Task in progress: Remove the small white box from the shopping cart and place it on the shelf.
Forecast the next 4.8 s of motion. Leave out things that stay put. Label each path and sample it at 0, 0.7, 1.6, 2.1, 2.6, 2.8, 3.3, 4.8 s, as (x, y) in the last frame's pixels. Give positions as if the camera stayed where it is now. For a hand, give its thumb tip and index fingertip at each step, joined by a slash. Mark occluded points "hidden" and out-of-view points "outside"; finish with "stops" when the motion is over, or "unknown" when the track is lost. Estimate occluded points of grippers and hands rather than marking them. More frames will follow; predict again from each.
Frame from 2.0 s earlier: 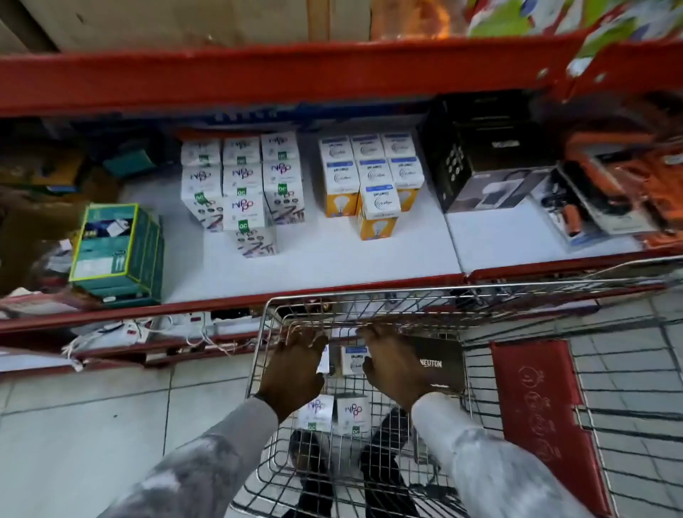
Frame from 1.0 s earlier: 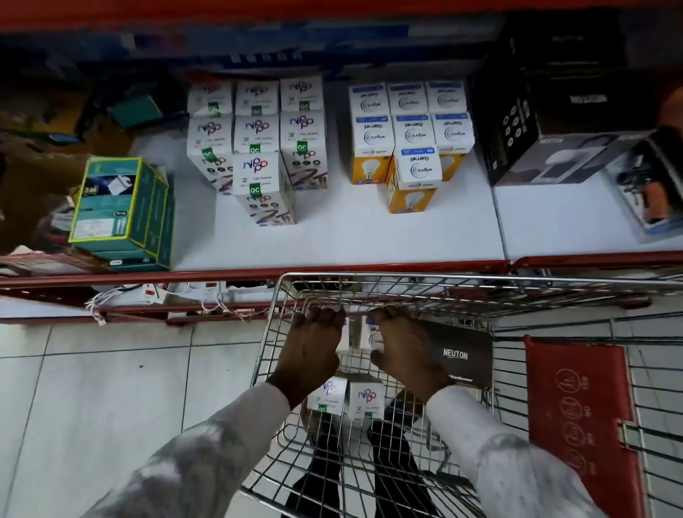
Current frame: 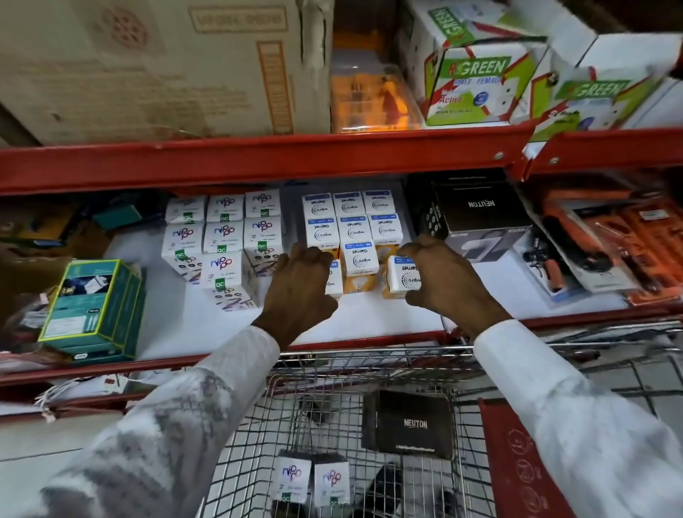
white and orange Garnet bulb box: (401, 277) (390, 267) stops
small white Nippo box: (291, 480) (291, 480) (299, 486) (296, 481) (293, 463) (274, 443) (160, 348) (179, 290)
small white Nippo box: (332, 483) (332, 483) (328, 485) (324, 480) (326, 473) (326, 450) (266, 340) (267, 279)
left hand: (328, 301)/(326, 261) (328, 298)/(329, 260) (292, 510)/(304, 446) (273, 501)/(292, 449) (275, 490)/(294, 434) (269, 474)/(280, 405) (160, 392)/(155, 306) (196, 339)/(198, 285)
right hand: (409, 302)/(396, 256) (402, 287)/(391, 247) (332, 515)/(328, 443) (328, 510)/(324, 462) (323, 510)/(321, 452) (316, 490)/(316, 427) (260, 380)/(257, 303) (276, 336)/(271, 283)

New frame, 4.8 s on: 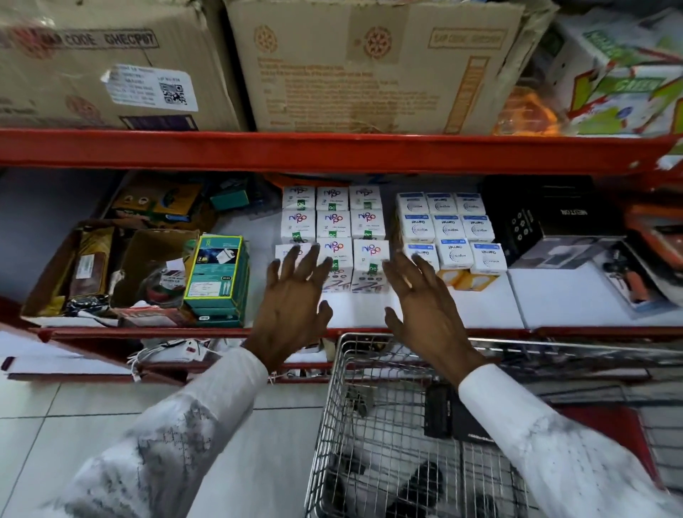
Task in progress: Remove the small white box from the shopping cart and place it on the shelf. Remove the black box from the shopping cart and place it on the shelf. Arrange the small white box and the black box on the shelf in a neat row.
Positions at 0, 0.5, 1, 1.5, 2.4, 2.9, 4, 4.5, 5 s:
black Neuton box: (454, 414) (454, 414) (490, 417) (500, 420) (668, 298) (613, 277) (596, 270) stops
left hand: (324, 308)/(326, 261) (448, 423)/(456, 370) (501, 422)/(478, 415) (485, 392)/(473, 403) (637, 284)/(603, 278) (593, 274)/(588, 269) (587, 291)/(549, 262) (442, 295)/(449, 292) (452, 302)/(416, 271)
right hand: (392, 313)/(390, 265) (498, 432)/(506, 384) (514, 417)/(516, 424) (546, 402)/(527, 410) outside (654, 265)/(641, 269) (634, 279)/(641, 262) (546, 271)/(554, 256) (515, 260)/(511, 269)

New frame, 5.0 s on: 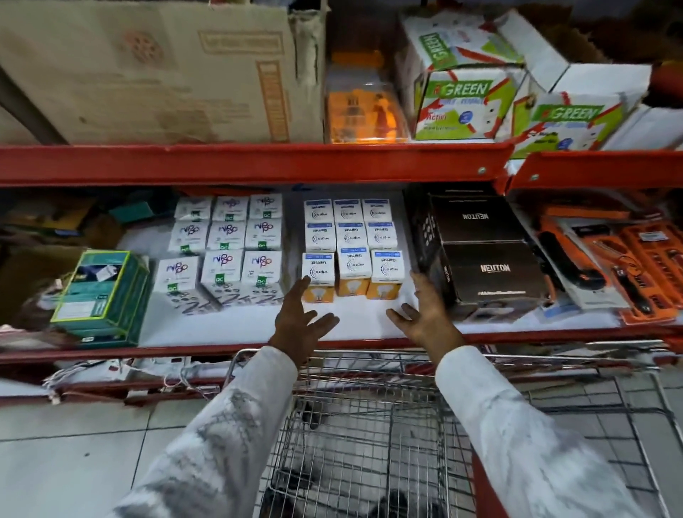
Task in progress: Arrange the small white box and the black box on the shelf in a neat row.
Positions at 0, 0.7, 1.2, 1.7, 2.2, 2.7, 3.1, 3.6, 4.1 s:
left hand: (341, 315)/(313, 282) (328, 274)/(323, 278) (326, 270)/(323, 275) (327, 270)/(321, 278) (244, 298)/(261, 307) (140, 285)/(150, 295) (170, 281)/(170, 281) (176, 278)/(176, 281) (179, 276)/(178, 279)
right hand: (406, 269)/(405, 278) (387, 265)/(388, 270) (386, 262)/(386, 267) (387, 259)/(385, 268) (337, 290)/(339, 295) (264, 262)/(272, 270) (250, 268)/(270, 269) stops

